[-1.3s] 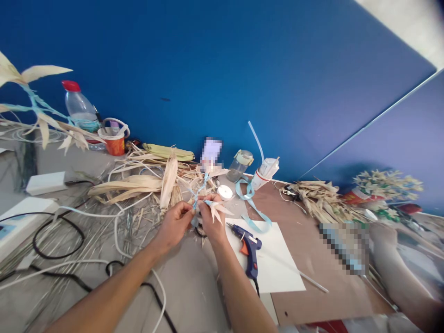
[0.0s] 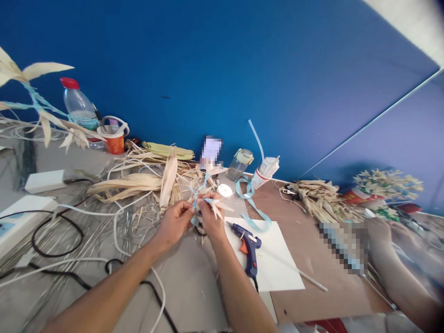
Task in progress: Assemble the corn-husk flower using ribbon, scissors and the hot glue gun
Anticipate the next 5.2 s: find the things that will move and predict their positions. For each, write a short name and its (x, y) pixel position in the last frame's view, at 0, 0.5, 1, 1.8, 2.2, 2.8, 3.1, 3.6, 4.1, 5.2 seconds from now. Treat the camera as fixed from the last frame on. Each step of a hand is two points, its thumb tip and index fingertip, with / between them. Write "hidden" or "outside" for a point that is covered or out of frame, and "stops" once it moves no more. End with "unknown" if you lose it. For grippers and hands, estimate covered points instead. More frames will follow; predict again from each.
right hand: (200, 200)/(204, 200) (197, 202)/(197, 198) (197, 203)/(192, 200) (196, 202)/(191, 202) (198, 203)/(196, 206) (197, 205)/(199, 213) (200, 209)/(199, 215) (198, 203)/(194, 211) (195, 205)/(192, 201) (195, 204)/(191, 208)

